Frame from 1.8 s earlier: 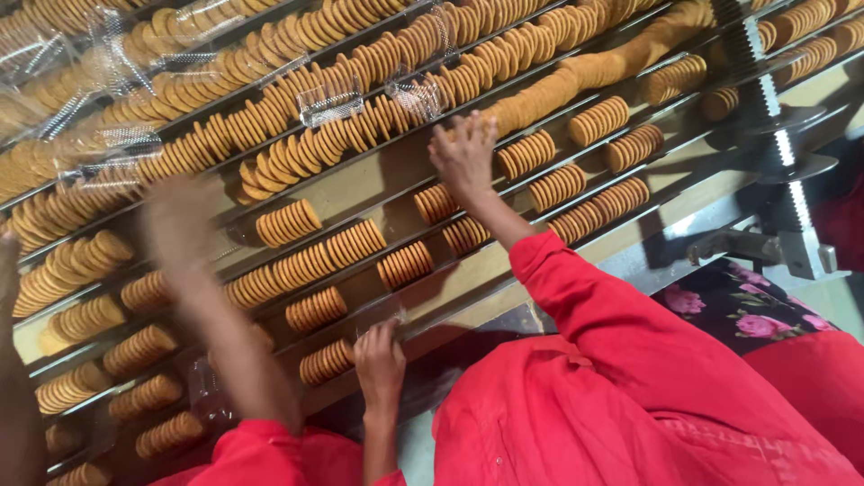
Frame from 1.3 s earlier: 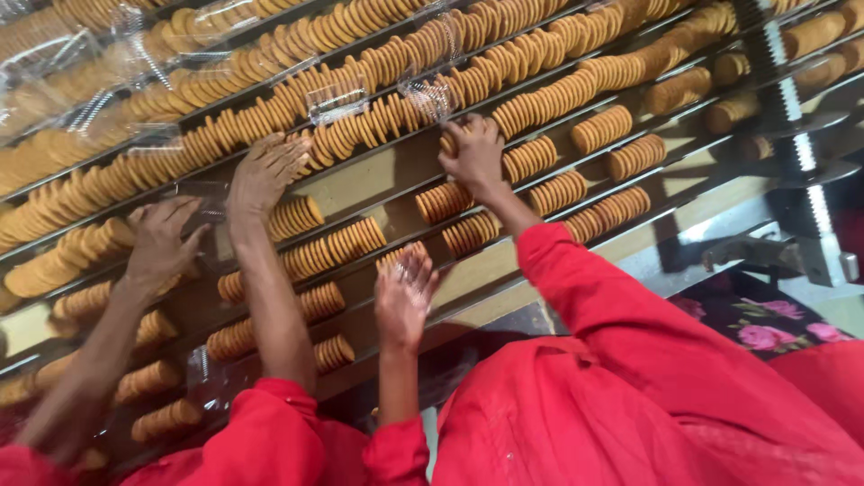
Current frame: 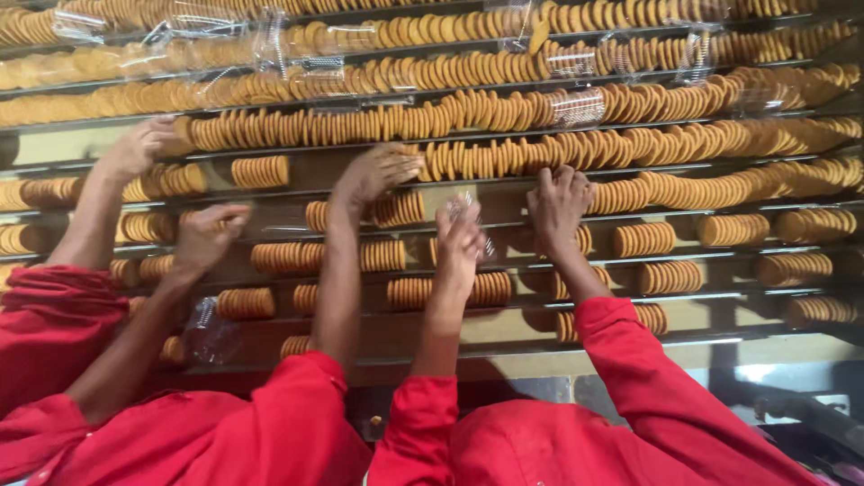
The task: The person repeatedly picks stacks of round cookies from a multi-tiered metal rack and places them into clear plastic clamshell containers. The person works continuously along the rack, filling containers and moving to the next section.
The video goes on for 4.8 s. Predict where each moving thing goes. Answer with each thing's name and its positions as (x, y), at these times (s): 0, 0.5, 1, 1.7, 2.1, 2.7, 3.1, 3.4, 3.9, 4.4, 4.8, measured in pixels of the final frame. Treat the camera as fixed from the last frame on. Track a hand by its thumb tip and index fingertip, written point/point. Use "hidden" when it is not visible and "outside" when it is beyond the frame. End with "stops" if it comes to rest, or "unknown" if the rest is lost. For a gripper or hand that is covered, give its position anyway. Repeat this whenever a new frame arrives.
clear plastic tray: (467, 227) (444, 289) (489, 287) hidden hidden hidden hidden hidden hidden hidden hidden
stack of round cookies: (564, 200) (581, 197) (504, 288) hidden hidden hidden hidden hidden hidden hidden hidden
clear plastic tray: hidden hidden hidden (565, 118) (546, 108) (529, 256) (560, 274) (556, 262) hidden hidden hidden
stack of round cookies: hidden hidden (625, 197) (625, 197) (642, 192) (620, 193) (607, 273) (605, 264) hidden hidden hidden
left hand: (469, 210)/(464, 199) (428, 274)/(447, 251) (485, 288)/(478, 248) (559, 144)/(564, 104) (569, 134)/(538, 110) (520, 257)/(525, 237) (549, 263)/(564, 242) (544, 246)/(562, 243) (516, 259)/(513, 251) (632, 214)/(629, 205) (581, 263)/(584, 255)
right hand: (532, 191)/(543, 174) (549, 202)/(558, 185) (502, 320)/(484, 303) (539, 229)/(546, 211) (592, 205)/(604, 189) (578, 208)/(591, 179) (581, 303)/(583, 272) (578, 283)/(579, 245) (548, 219)/(551, 196) (759, 180)/(792, 153) (745, 184)/(786, 154)

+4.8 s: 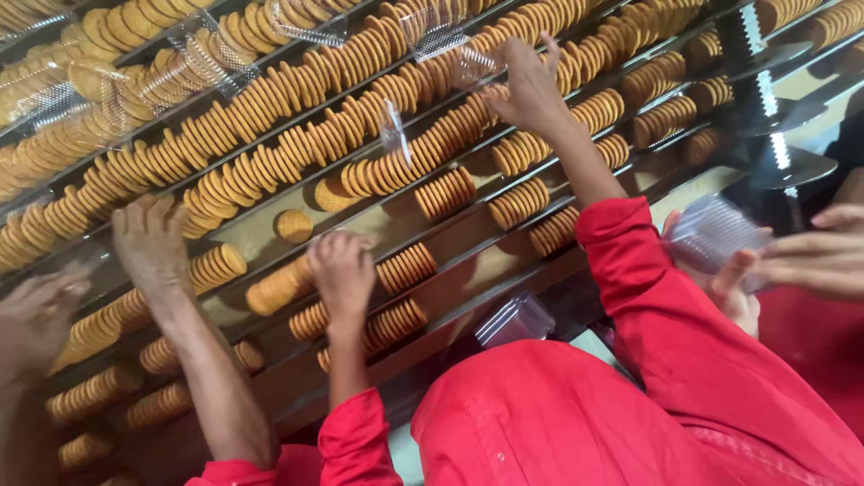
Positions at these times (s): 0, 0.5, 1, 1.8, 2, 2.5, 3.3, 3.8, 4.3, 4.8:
clear plastic tray: (475, 68) (384, 193) (394, 212) (376, 232) hidden hidden hidden hidden hidden hidden
clear plastic tray: (394, 132) (396, 234) (308, 248) hidden hidden hidden hidden hidden hidden hidden
clear plastic tray: hidden hidden hidden outside (470, 111) (519, 154) (397, 240) (412, 217) (389, 228) (342, 238)
left hand: (365, 251)/(365, 242) (431, 256)/(409, 238) (337, 254)/(298, 240) (396, 249)/(399, 230) (423, 228)/(419, 211) (495, 202)/(484, 182) (361, 146)/(367, 122) (450, 224)/(433, 208) (433, 238)/(412, 224) (360, 107)/(383, 82)
right hand: (480, 99)/(497, 53) (410, 219)/(399, 197) (429, 214)/(410, 202) outside (498, 67)/(483, 64) outside (452, 236)/(429, 226) (532, 154)/(520, 137) (562, 137)/(581, 93) (504, 181)/(495, 142)

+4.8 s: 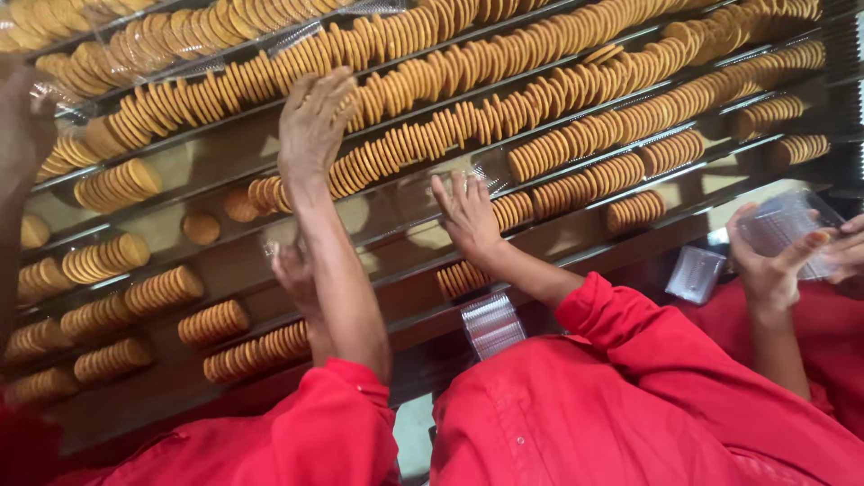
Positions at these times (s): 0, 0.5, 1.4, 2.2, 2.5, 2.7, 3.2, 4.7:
clear plastic tray: hidden hidden hidden (410, 78) (410, 78) (410, 78) (457, 72) (624, 179)
left hand: (314, 118)/(340, 97) (296, 135)/(300, 108) (215, 81)/(205, 66) (324, 216)/(306, 176) (278, 128)/(301, 103) (347, 119)/(376, 101) (460, 158)/(429, 124) (544, 161)/(559, 150)
right hand: (449, 211)/(441, 172) (472, 200)/(442, 162) (406, 187)/(399, 135) (403, 235)/(401, 183) (381, 239)/(388, 185) (406, 171)/(408, 158) (401, 200)/(394, 172) (605, 171)/(604, 133)

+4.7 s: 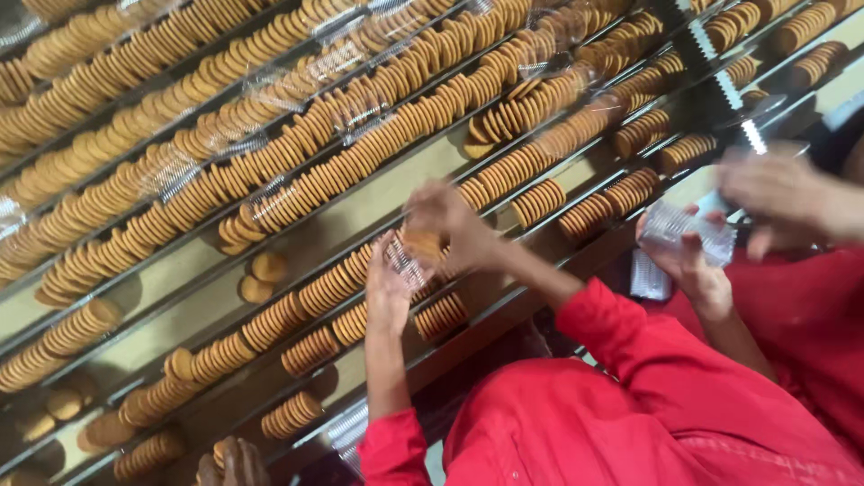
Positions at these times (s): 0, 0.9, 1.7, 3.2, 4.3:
clear plastic tray: hidden (347, 131) (442, 248) hidden hidden
stack of round cookies: (491, 127) (512, 112) (510, 109) hidden hidden
left hand: (375, 250)/(396, 233) (352, 165)/(351, 158) (417, 252)/(435, 222) (532, 112)/(554, 82) (457, 177)/(461, 172)
right hand: (420, 248)/(411, 218) (469, 173)/(463, 128) (471, 141)/(478, 118) (459, 202)/(454, 166) (539, 114)/(545, 94)

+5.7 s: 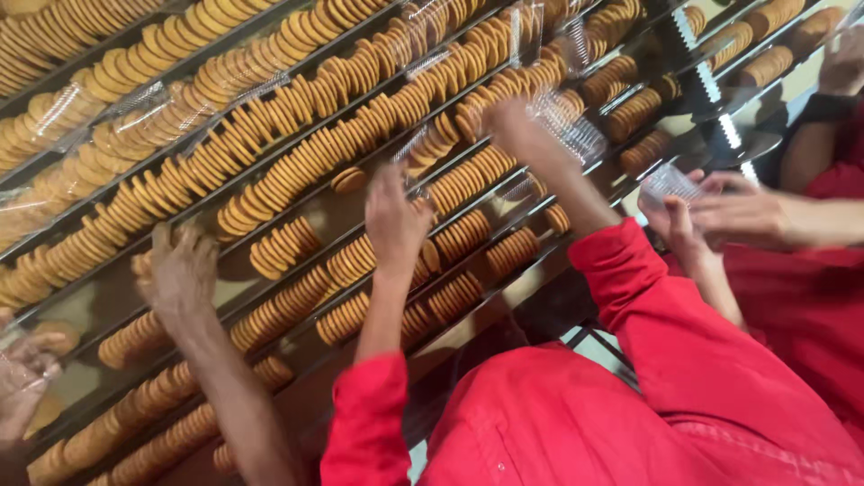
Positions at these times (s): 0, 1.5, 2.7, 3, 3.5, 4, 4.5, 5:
clear plastic tray: (412, 151) (351, 308) (434, 258) (422, 253) (428, 252) (441, 270) (495, 228) (485, 243)
stack of round cookies: hidden (446, 133) (472, 254) (459, 129) hidden hidden hidden hidden
stack of round cookies: hidden hidden (523, 80) (523, 80) (522, 82) (515, 83) (553, 229) (534, 186)
left hand: (428, 199)/(400, 169) (367, 291)/(305, 298) (425, 239)/(447, 212) (456, 278)/(435, 234) (446, 257)/(442, 250) (433, 240)/(431, 227) (485, 216)/(512, 180) (489, 221)/(479, 198)
right hand: (503, 121)/(499, 105) (417, 156)/(422, 135) (470, 286)/(450, 267) (431, 154)/(448, 102) (496, 95)/(508, 64) (483, 113)/(498, 62) (548, 272)/(524, 255) (515, 208)/(492, 184)

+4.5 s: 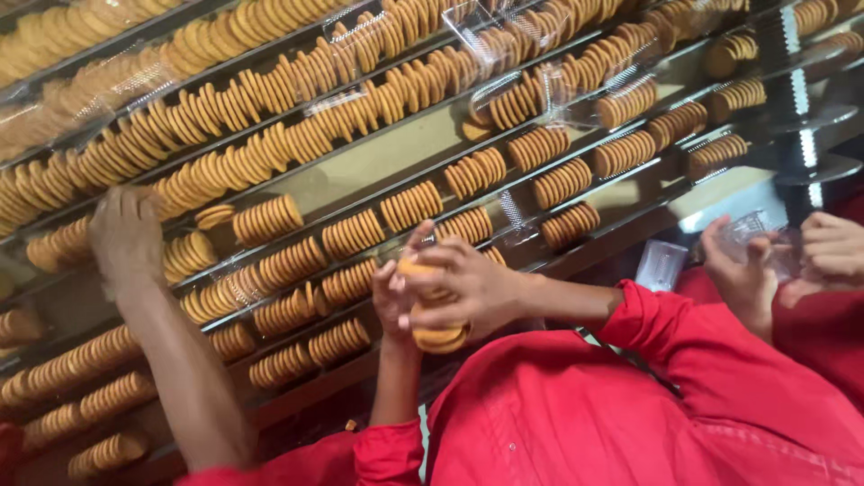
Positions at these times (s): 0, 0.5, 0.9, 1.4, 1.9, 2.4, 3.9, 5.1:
stack of round cookies: (435, 304) (431, 251) hidden hidden hidden hidden hidden hidden
clear plastic tray: hidden hidden hidden (465, 97) (453, 273) (508, 303) (472, 231) (494, 240)
left hand: (388, 265)/(427, 230) (405, 264)/(403, 235) (443, 217)/(432, 201) (463, 104)/(470, 67) (408, 243)/(439, 235) (515, 313)/(530, 284) (489, 241)/(458, 220) (511, 242)/(481, 213)
right hand: (441, 335)/(403, 323) (424, 261)/(395, 237) (374, 209)/(382, 155) (444, 165)/(465, 122) (483, 151)/(478, 112) (459, 158)/(459, 133) (463, 153)/(465, 129) (615, 97)/(619, 80)

